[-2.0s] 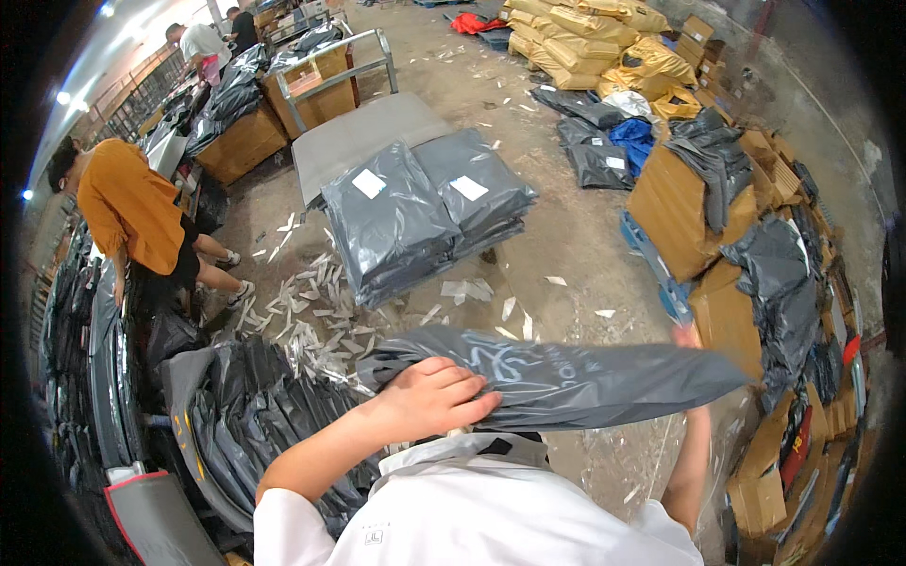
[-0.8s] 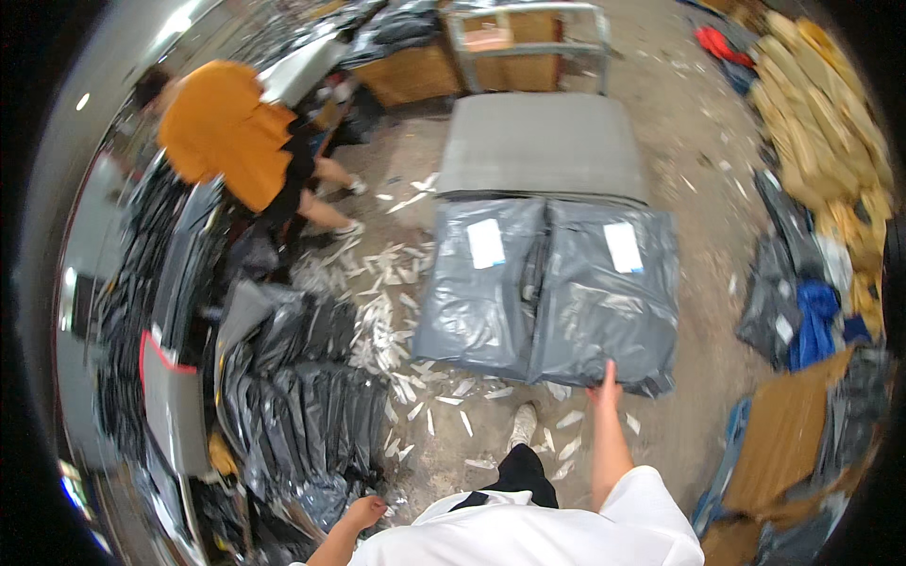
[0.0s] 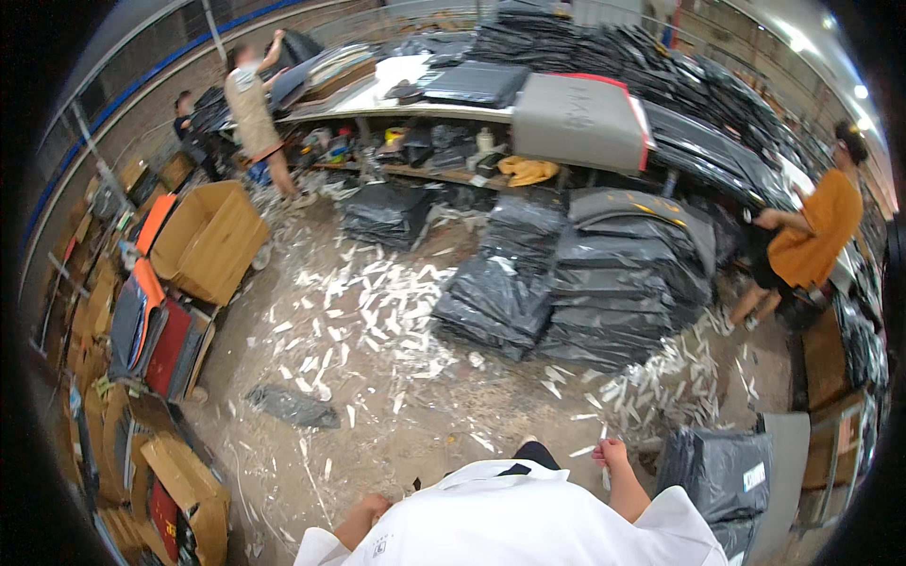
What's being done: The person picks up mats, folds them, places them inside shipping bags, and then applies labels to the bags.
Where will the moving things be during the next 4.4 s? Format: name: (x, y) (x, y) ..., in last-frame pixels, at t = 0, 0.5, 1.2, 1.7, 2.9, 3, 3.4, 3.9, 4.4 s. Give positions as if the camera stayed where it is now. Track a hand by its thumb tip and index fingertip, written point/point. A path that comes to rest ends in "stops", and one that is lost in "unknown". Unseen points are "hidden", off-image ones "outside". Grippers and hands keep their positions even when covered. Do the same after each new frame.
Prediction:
gray mat with gold characters: (578, 122) (578, 122) (578, 122) (578, 122) (591, 95) (593, 113) (584, 123) (558, 125) (559, 89)
left hand: (392, 504)/(392, 507) (360, 410)/(360, 414) (328, 291)/(325, 297) (393, 184)/(394, 186) (534, 92)/(532, 98) (531, 100)/(530, 104) (530, 109)/(529, 114) (547, 130)/(555, 127) (528, 53)/(537, 43)
right hand: (603, 439)/(601, 443) (518, 364)/(523, 369) (482, 283)/(486, 290) (539, 186)/(537, 194) (573, 90)/(592, 86) (574, 110)/(592, 110) (575, 122)/(593, 121) (507, 126)/(513, 129) (565, 62)/(566, 61)

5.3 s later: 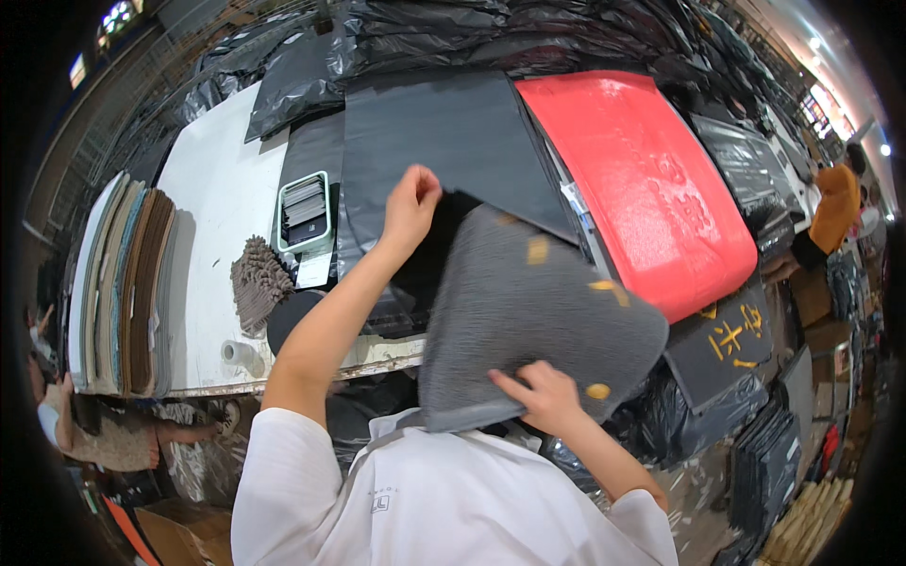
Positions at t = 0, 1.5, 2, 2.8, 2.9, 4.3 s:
gray mat with gold characters: (524, 323) (454, 356) hidden hidden hidden hidden
gray plastic shipping bag: (432, 163) (451, 204) (428, 171) (430, 208) stops
small black card: (304, 231) (304, 231) (304, 231) (304, 231) (304, 231) (404, 244)
left hand: (435, 191)/(433, 187) (352, 329)/(357, 314) (147, 48)/(196, 37) (349, 322)/(358, 326) (344, 310)/(354, 313) (384, 245)/(383, 244)
right hand: (524, 403)/(494, 374) (567, 309)/(562, 295) outside (475, 243)/(492, 211) (467, 239)/(487, 202) (440, 261)/(449, 235)

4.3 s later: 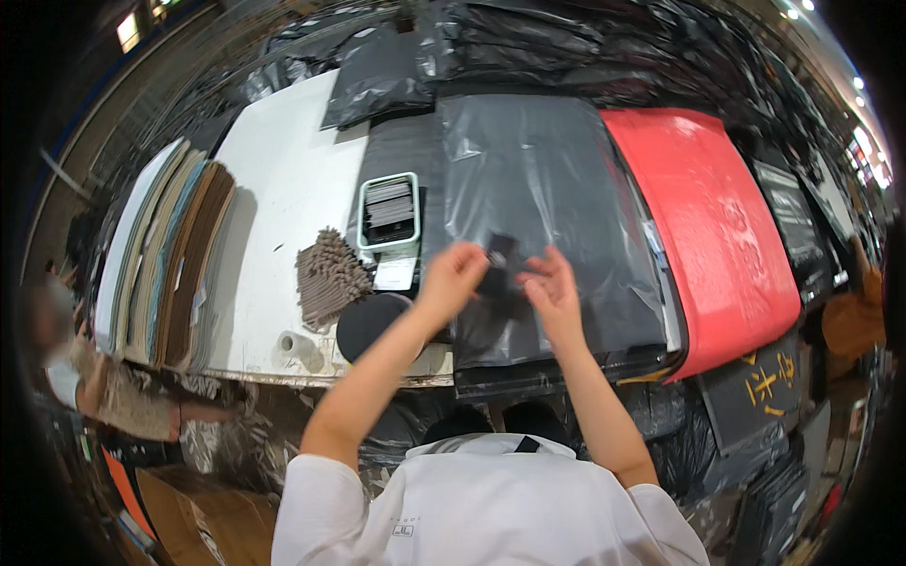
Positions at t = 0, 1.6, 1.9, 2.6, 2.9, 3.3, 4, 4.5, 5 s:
gray plastic shipping bag: (538, 226) (538, 226) (545, 251) (532, 204) (535, 236) (532, 245) stops
white shipping label: (395, 272) (395, 272) (395, 272) (395, 272) (395, 272) (423, 251) (501, 312) (459, 334) (558, 245)
left hand: (475, 260)/(472, 259) (443, 404)/(448, 392) (541, 324)/(555, 311) (446, 249)/(435, 249) (450, 295)/(439, 294) (420, 279)/(415, 277) (455, 381)/(454, 373) (466, 378)/(460, 376) (393, 406)/(394, 399)
right hand: (531, 284)/(541, 259) (606, 468)/(605, 462) (673, 363)/(664, 364) (591, 233)/(624, 215) (613, 292)/(646, 264) (470, 373)/(467, 341) (523, 340)/(519, 312) (488, 379)/(483, 350) (581, 293)/(584, 278)

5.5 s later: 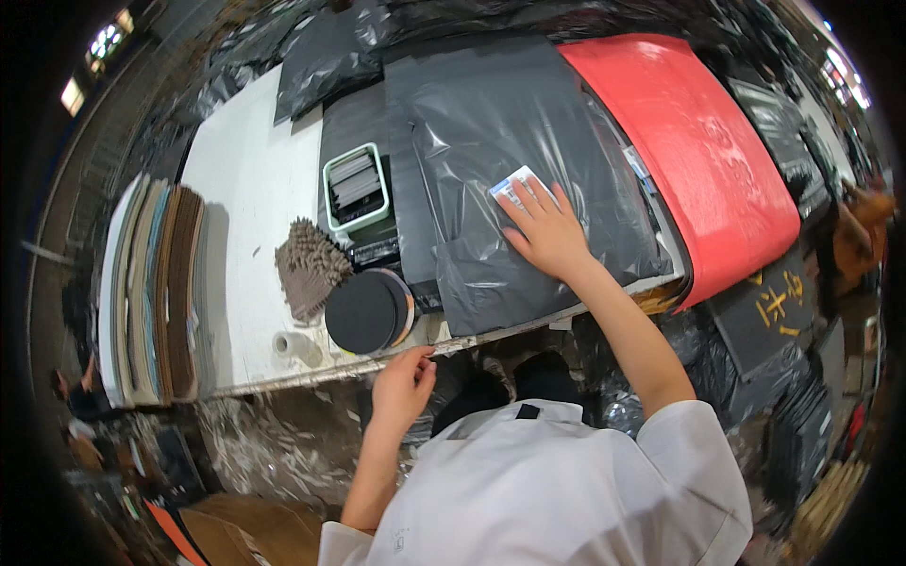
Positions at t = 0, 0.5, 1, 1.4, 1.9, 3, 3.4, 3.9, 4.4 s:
gray plastic shipping bag: (517, 191) (584, 250) (668, 421) (710, 543) (751, 532) (810, 426) stops
white shipping label: (521, 194) (505, 255) (575, 420) (659, 520) (718, 522) (804, 429) (818, 439) stops
left hand: (431, 369)/(429, 351) (426, 363)/(433, 351) (562, 411)/(566, 379) (672, 518)/(683, 498) (732, 520)/(739, 505) (783, 444)/(781, 436) (740, 462)/(734, 455) (715, 467)/(709, 459) (702, 461)/(696, 456)
right hand: (514, 230)/(510, 195) (629, 295)/(631, 279) (642, 457)/(649, 439) (657, 565)/(655, 558) (713, 559)/(710, 555) (803, 453)/(806, 456) unknown

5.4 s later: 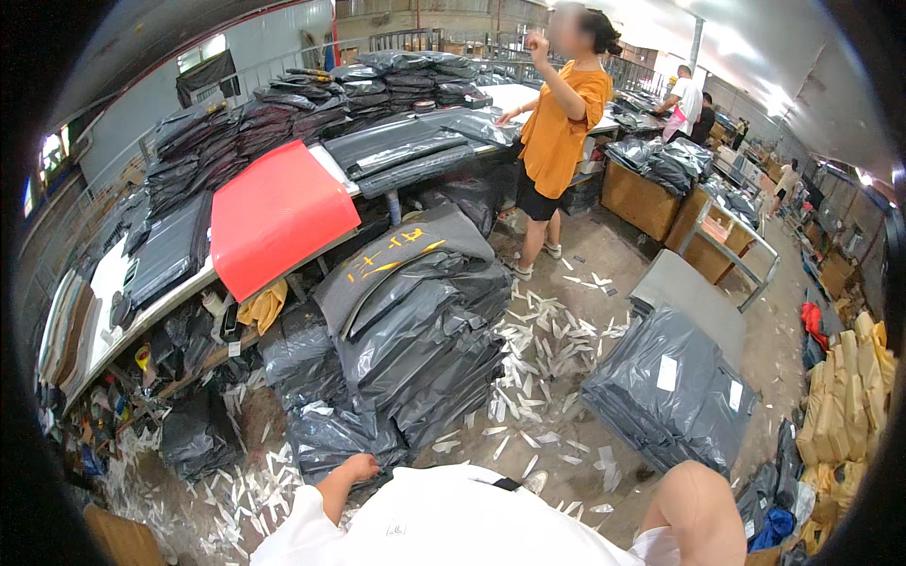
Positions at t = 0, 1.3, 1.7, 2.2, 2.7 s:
left hand: (379, 472)/(373, 466) (382, 456)/(378, 454) (385, 456)/(382, 453) (431, 451)/(424, 453) (468, 437)/(462, 435)

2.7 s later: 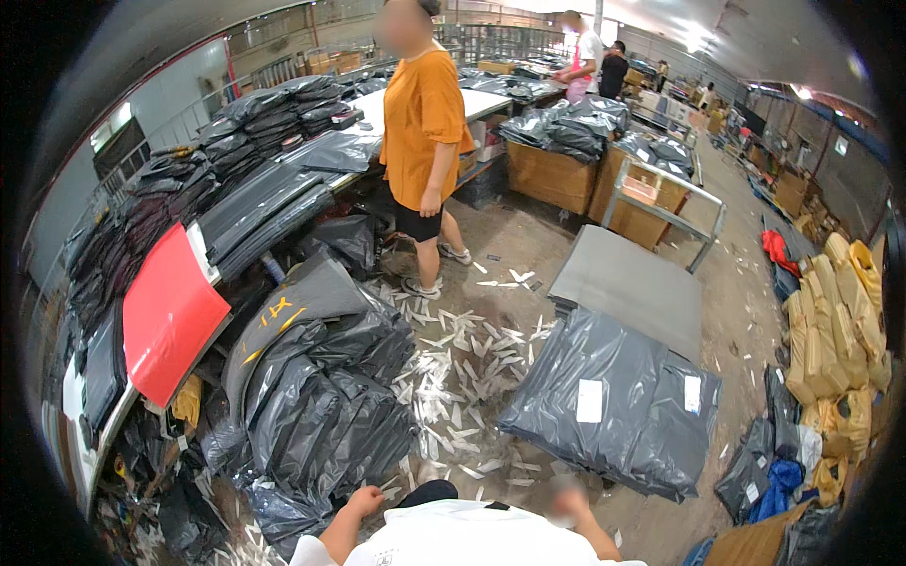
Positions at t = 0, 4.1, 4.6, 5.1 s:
left hand: (385, 498)/(381, 495) (121, 477)/(123, 478) (104, 391)/(108, 392) (178, 372)/(198, 350)
right hand: (554, 496)/(553, 500) (491, 401)/(497, 400) (452, 393)/(457, 394) (495, 424)/(503, 428)

